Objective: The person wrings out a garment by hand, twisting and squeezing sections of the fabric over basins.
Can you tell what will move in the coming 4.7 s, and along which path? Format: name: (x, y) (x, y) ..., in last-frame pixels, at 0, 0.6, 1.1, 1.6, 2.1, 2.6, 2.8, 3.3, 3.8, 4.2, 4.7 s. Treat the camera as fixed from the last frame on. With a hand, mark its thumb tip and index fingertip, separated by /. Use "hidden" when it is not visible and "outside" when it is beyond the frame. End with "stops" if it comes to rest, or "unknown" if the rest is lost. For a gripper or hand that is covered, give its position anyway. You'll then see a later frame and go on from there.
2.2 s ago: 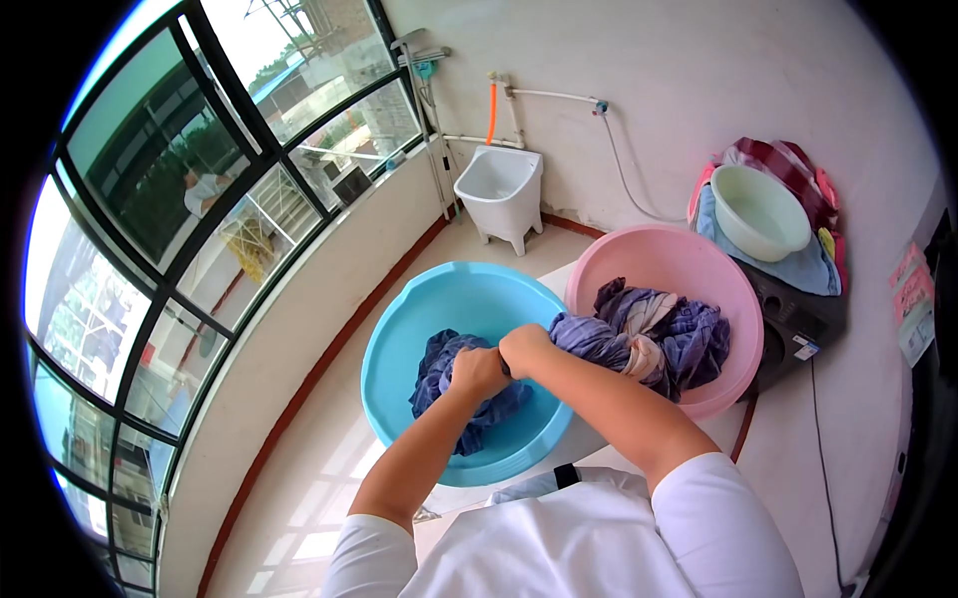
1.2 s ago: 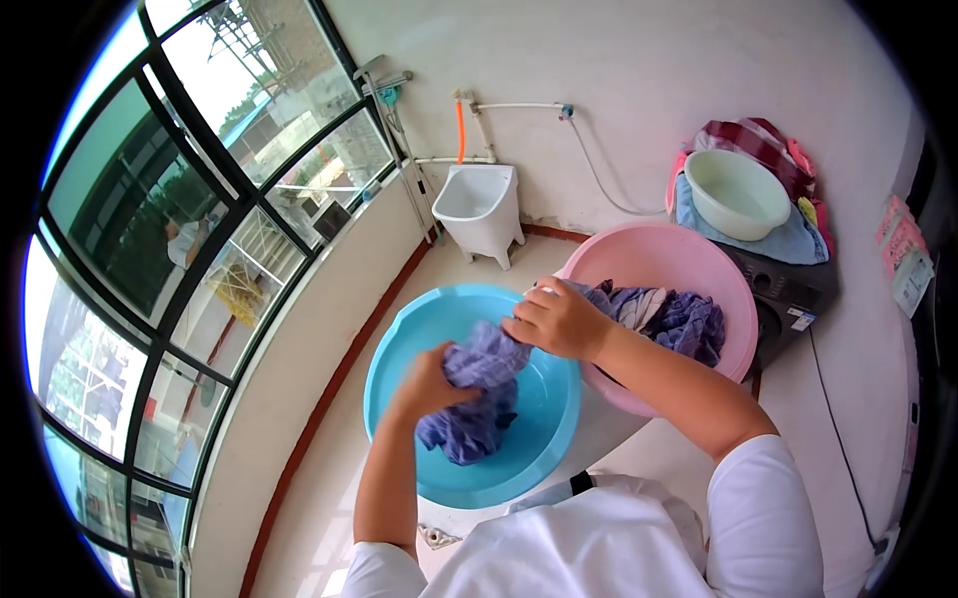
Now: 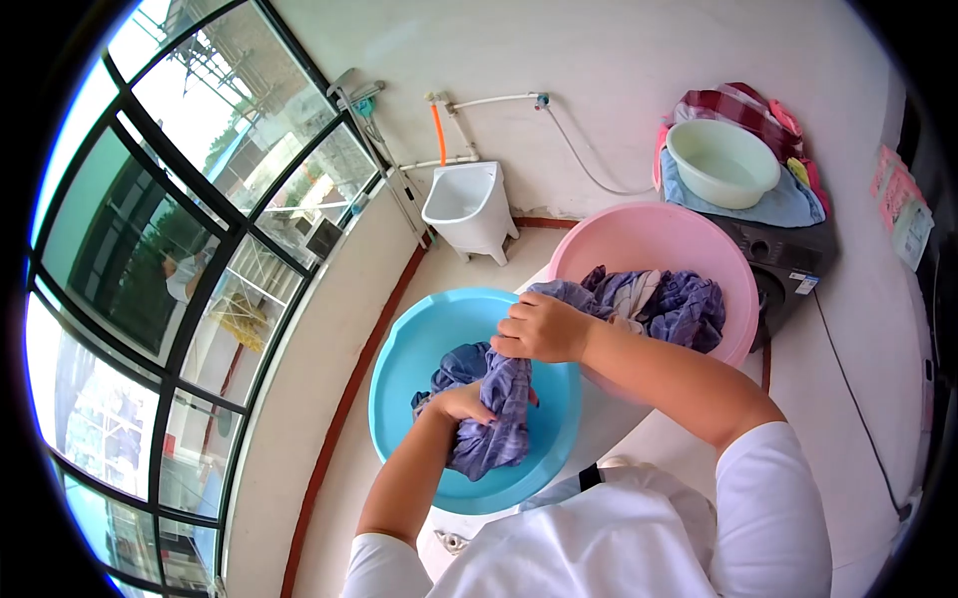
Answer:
purple patterned garment: (506, 381) (492, 370) (555, 341) (553, 329) (554, 330) (482, 372) (474, 364) (542, 313) (552, 312) (548, 314) (555, 331)
left hand: (503, 429)/(532, 396) (490, 374)/(477, 361) (482, 378)/(476, 365) (495, 393)/(495, 383) (502, 390)/(493, 380) (460, 432)/(478, 385) (431, 402)/(413, 377) (435, 383)/(438, 387) (462, 391)/(517, 394) (482, 415)/(479, 377) (490, 381)/(487, 365)
right hand: (513, 344)/(507, 342) (507, 389)/(509, 383) (490, 372)/(472, 344) (489, 369)/(484, 363) (502, 373)/(498, 371) (482, 337)/(478, 330) (485, 335)/(479, 326) (481, 351)/(475, 347) (482, 358)/(477, 353) (477, 351)/(475, 346) (506, 379)/(507, 374)

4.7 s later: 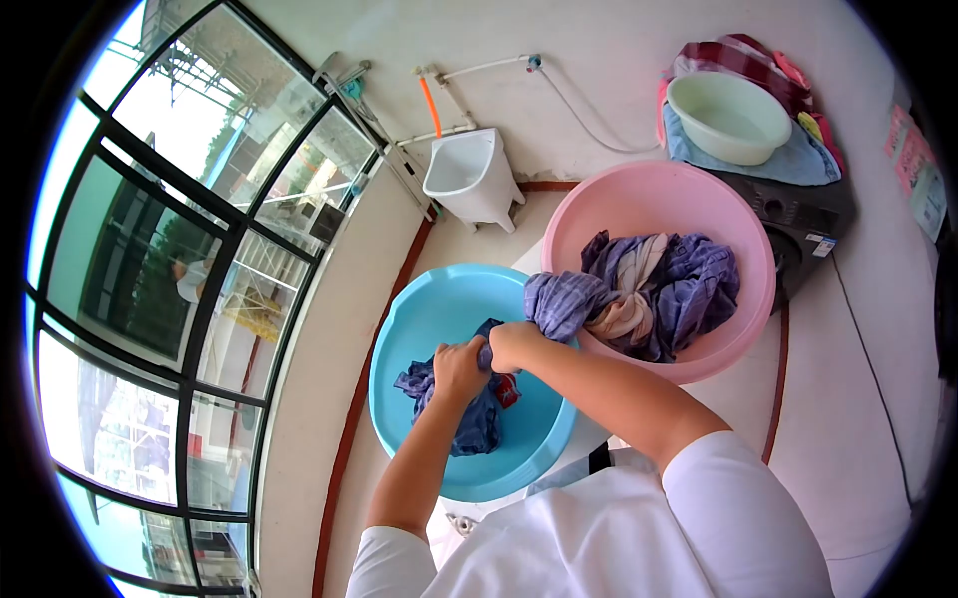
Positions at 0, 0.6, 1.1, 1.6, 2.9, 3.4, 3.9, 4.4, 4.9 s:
purple patterned garment: (554, 306) (554, 309) (560, 306) (516, 312) (542, 311) (544, 308) (486, 347) (467, 353) (472, 371)
left hand: (488, 363)/(484, 346) (493, 367)/(485, 355) (490, 368)/(478, 362) (472, 368)/(474, 356) (495, 374)/(494, 373) (500, 372)/(492, 364) (491, 375)/(480, 358) (459, 384)/(457, 350) (460, 422)/(451, 357)
right hand: (503, 361)/(506, 355) (508, 369)/(513, 366) (512, 367)/(512, 355) (475, 349)/(445, 338) (515, 362)/(508, 349) (512, 356)/(505, 342) (490, 354)/(472, 338) (478, 317)/(455, 307) (479, 288)/(469, 273)

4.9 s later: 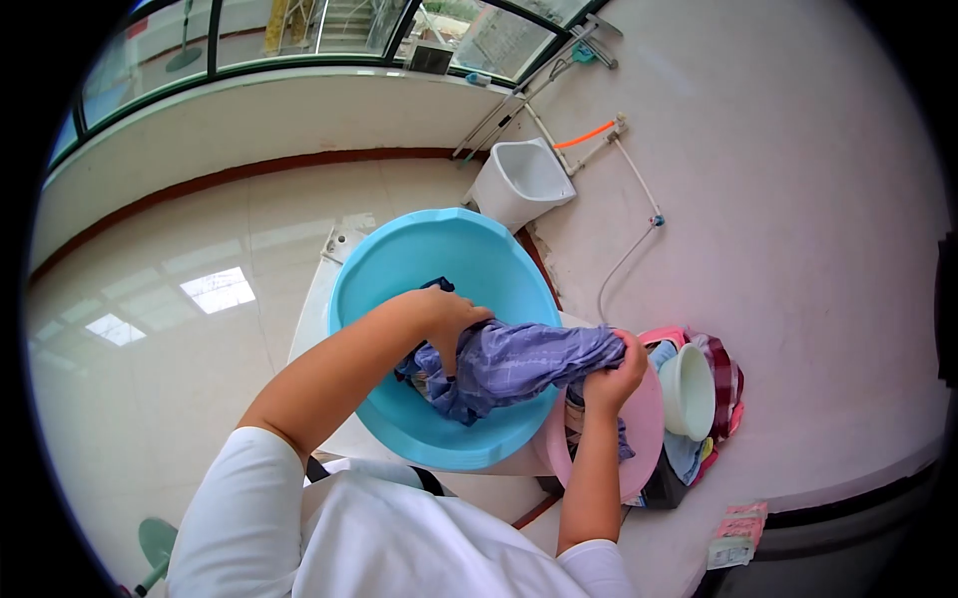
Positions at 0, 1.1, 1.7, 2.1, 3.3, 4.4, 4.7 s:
purple patterned garment: (512, 362) (554, 375) (558, 384) (576, 391) (504, 367) (502, 374) (515, 387)
left hand: (444, 375)/(484, 320) (418, 337)/(455, 272) (573, 341)/(563, 365) (579, 347)/(593, 380) (487, 328)/(499, 318) (505, 299)/(481, 326) (526, 361)/(529, 383)
right hand: (600, 341)/(614, 332) (629, 343)/(642, 332) (626, 362)/(645, 354) (629, 358)/(647, 352) (514, 403)/(509, 400) (536, 356)/(539, 346) (540, 360)/(541, 344)

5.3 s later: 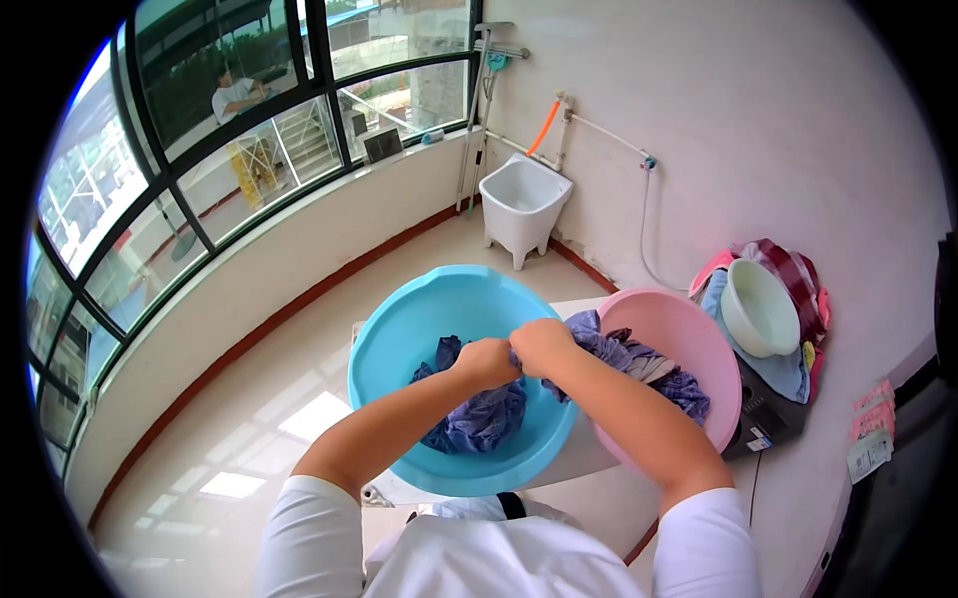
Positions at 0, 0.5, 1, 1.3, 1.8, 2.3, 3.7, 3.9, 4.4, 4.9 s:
purple patterned garment: (501, 396) (573, 351) (552, 359) (608, 354) (572, 371) (547, 376) (546, 376) (542, 377) (539, 366) (530, 378)
left hand: (517, 372)/(509, 358) (511, 381)/(501, 371) (511, 387)/(518, 358) (572, 400)/(576, 364) (570, 396)/(561, 359) (542, 399)/(532, 374) (540, 396)/(530, 370) (531, 404)/(530, 361) (489, 384)/(470, 353) (460, 416)/(432, 377)
right hand: (529, 357)/(526, 352) (518, 371)/(514, 363) (586, 384)/(593, 341) (673, 349)/(686, 322) (613, 350)/(613, 320) (562, 371)/(566, 360) (562, 370)/(565, 357) (563, 369)/(566, 356) (566, 363)/(570, 350) (561, 383)/(564, 349)

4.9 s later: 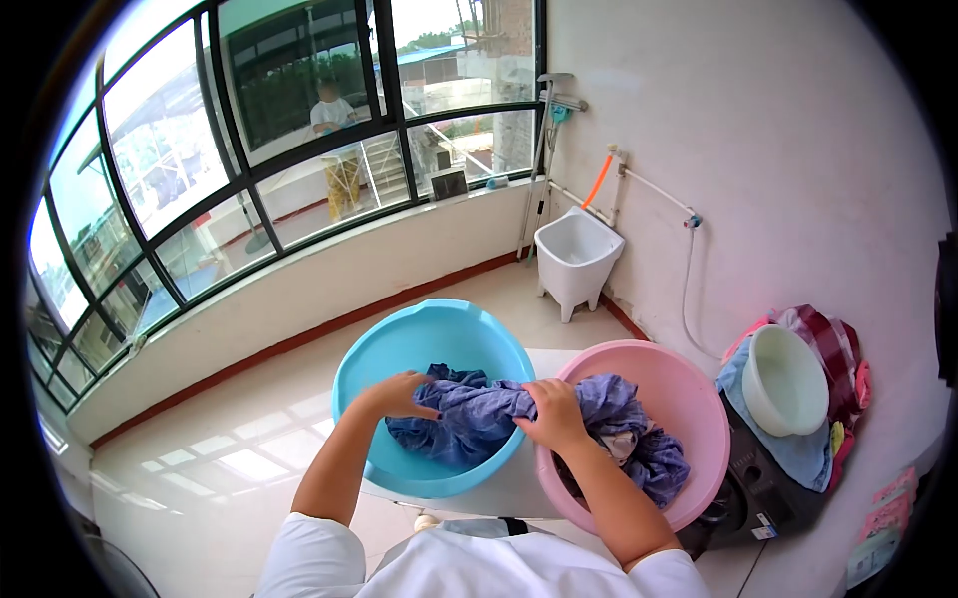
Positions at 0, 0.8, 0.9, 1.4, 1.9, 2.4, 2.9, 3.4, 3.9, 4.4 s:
purple patterned garment: (491, 408) (475, 380) (471, 383) (463, 408) (493, 393) (489, 385) (479, 389) (461, 403) (488, 409) (497, 380)
left hand: (421, 427)/(412, 390) (439, 369)/(436, 346) (432, 370)/(428, 348) (484, 337)/(509, 361) (498, 424)/(517, 415) (477, 393)/(476, 384) (471, 396)/(471, 386) (458, 391)/(487, 373) (514, 384)/(532, 398) (481, 401)/(485, 383)
right hand: (515, 418)/(522, 386) (506, 403)/(513, 370) (502, 401)/(507, 370) (478, 389)/(466, 380) (502, 371)/(496, 361) (488, 399)/(495, 393) (478, 395)/(477, 364) (488, 393)/(470, 375) (516, 382)/(502, 375) (511, 383)/(513, 366)

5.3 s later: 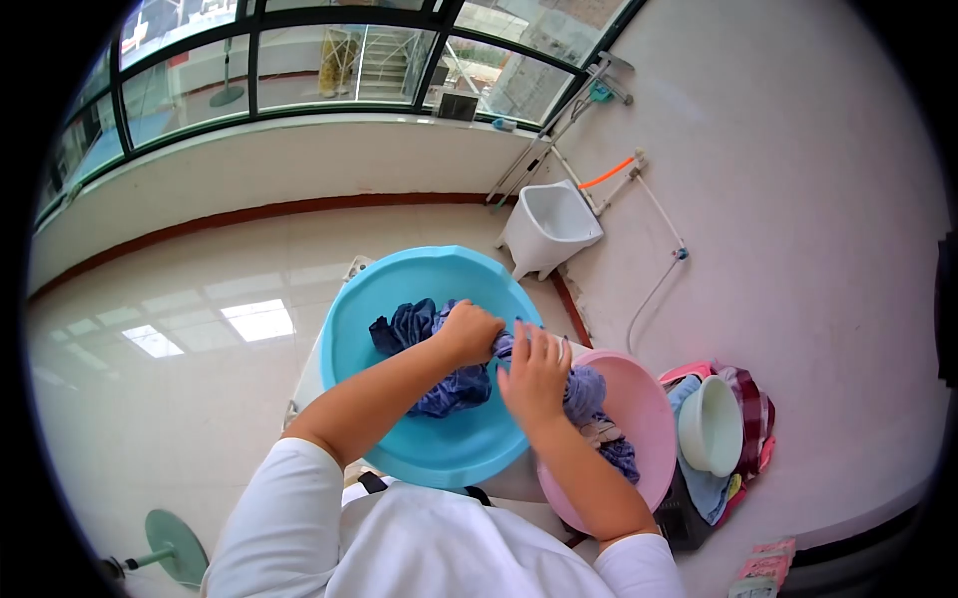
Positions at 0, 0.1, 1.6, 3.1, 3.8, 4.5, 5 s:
purple patterned garment: (498, 353) (493, 354) (556, 387) (502, 343) (501, 326) (477, 359) (523, 334)
left hand: (489, 348)/(490, 339) (488, 351)/(489, 342) (481, 365)/(481, 361) (462, 331)/(478, 306) (436, 250)/(435, 233) (449, 297)/(442, 278) (483, 363)/(487, 335)
right hand: (505, 363)/(519, 330) (506, 361)/(509, 332) (496, 375)/(498, 372) (545, 343)/(554, 341) (547, 346)/(560, 342) (513, 354)/(513, 342) (551, 332)/(562, 316)

